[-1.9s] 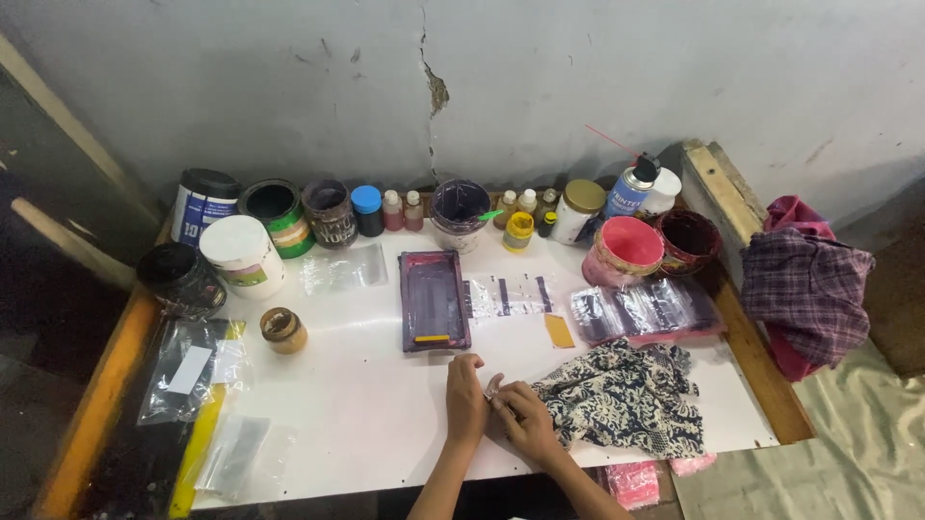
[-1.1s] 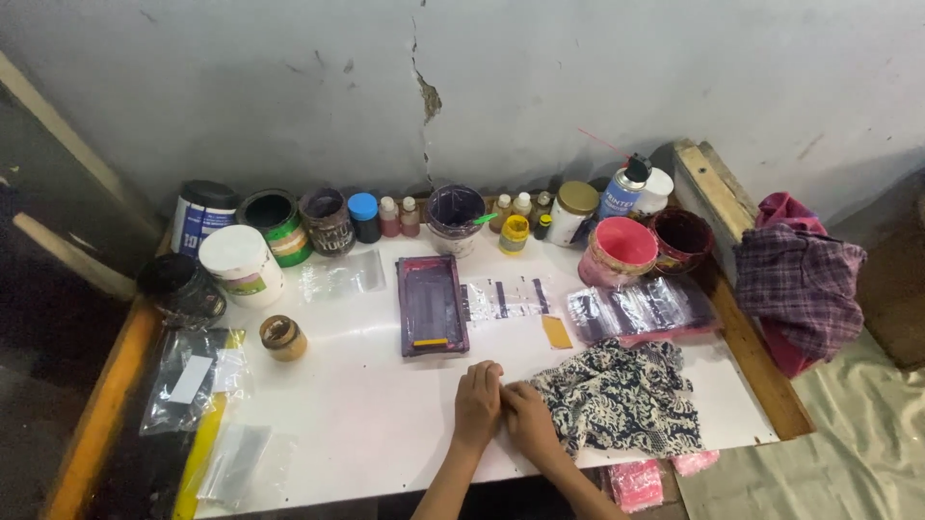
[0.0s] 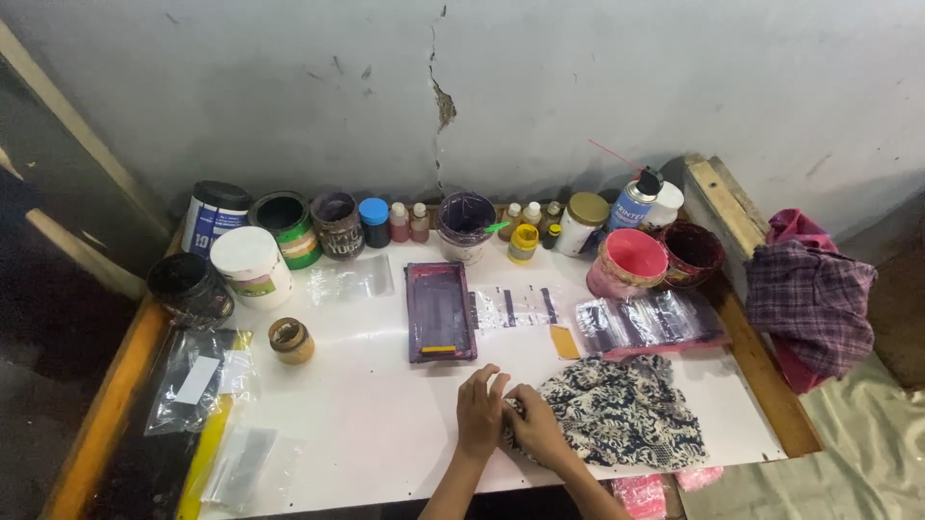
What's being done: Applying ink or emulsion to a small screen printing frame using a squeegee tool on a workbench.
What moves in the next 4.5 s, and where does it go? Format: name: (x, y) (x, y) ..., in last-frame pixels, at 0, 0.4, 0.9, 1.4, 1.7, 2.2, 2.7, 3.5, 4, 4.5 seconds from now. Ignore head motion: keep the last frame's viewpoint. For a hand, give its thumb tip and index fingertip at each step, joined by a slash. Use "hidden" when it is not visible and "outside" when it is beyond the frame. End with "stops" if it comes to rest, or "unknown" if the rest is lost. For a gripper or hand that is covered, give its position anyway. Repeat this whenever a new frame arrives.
left hand: (486, 393)/(505, 376) (512, 391)/(510, 380) (509, 385)/(509, 375) (491, 390)/(502, 366) (510, 405)/(513, 383) (409, 330)/(400, 326) (420, 331)/(406, 322) (413, 329)/(405, 321) (411, 328)/(403, 320) (402, 334)/(395, 325)
right hand: (504, 405)/(504, 406) (511, 392)/(511, 404) (509, 390)/(505, 402) (499, 396)/(497, 403) (514, 382)/(514, 395) (476, 331)/(480, 324) (538, 331)/(563, 314) stops

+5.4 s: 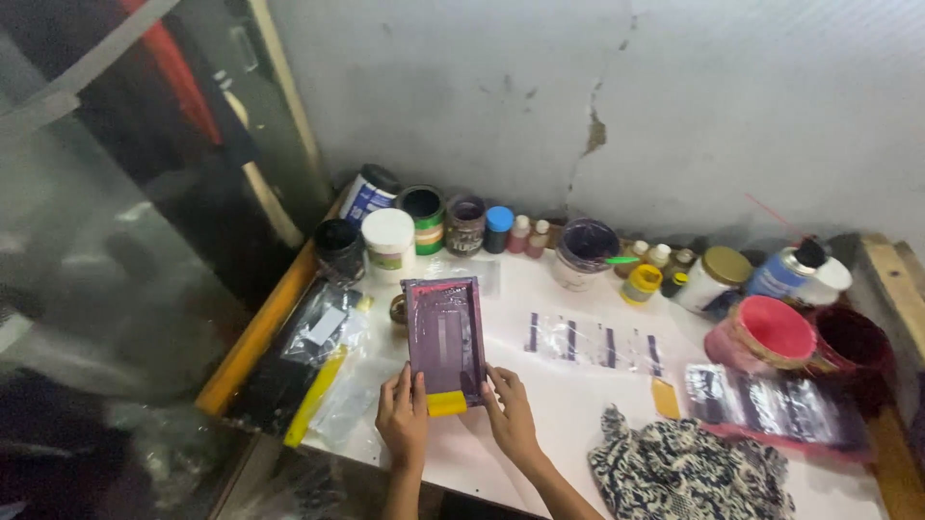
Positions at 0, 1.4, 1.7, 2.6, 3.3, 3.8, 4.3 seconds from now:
purple screen printing frame with yellow squeegee: (444, 344) (425, 328) stops
clear plastic strip with purple printed stripes: (593, 345) (593, 345) (587, 345) (625, 329) (769, 395) (771, 402) (773, 401)
black and white patterned cloth: (688, 474) (688, 474) (688, 474) (688, 474) (688, 474) (688, 474) (729, 490)
left hand: (421, 381)/(408, 368) (520, 317)/(521, 309) (517, 317)/(514, 311) (555, 310)/(555, 308) (676, 361)/(674, 347) (696, 369)/(691, 357) (690, 446)/(684, 431)
right hand: (484, 385)/(484, 364) (673, 343)/(670, 336) (663, 339)/(657, 334) (712, 355)/(709, 343) (891, 406)/(898, 375) (876, 397)/(888, 371) (831, 441)/(837, 422)

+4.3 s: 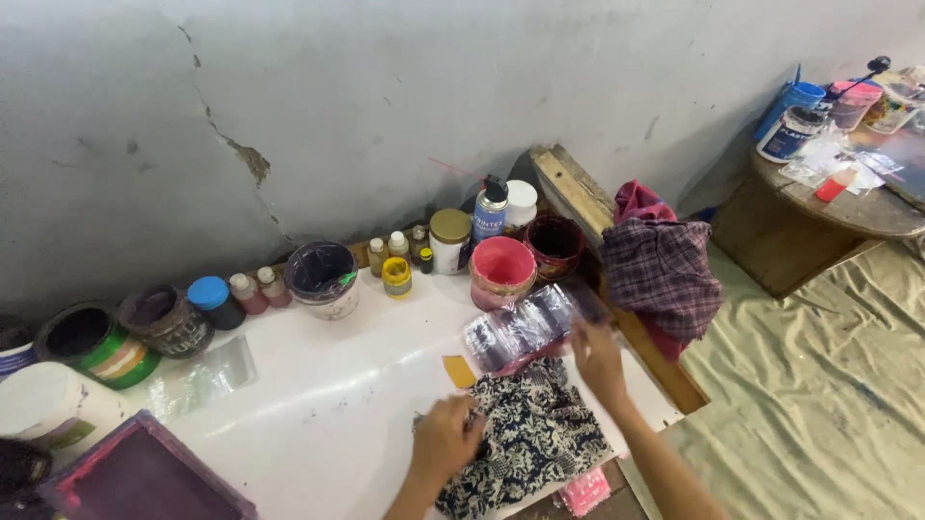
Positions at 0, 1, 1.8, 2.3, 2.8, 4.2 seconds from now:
black and white patterned cloth: (523, 433) (416, 426) (417, 447) (421, 455) (430, 454) (415, 432)
left hand: (483, 415)/(477, 401) (356, 440)/(357, 427) (347, 449)/(314, 425) (357, 443)/(322, 424) (347, 447)/(338, 420) (356, 461)/(358, 490)
right hand: (573, 335)/(571, 316) (426, 400)/(425, 418) (358, 459)/(363, 464) (368, 468)/(368, 473) (373, 459)/(365, 454) (359, 393)/(355, 369)

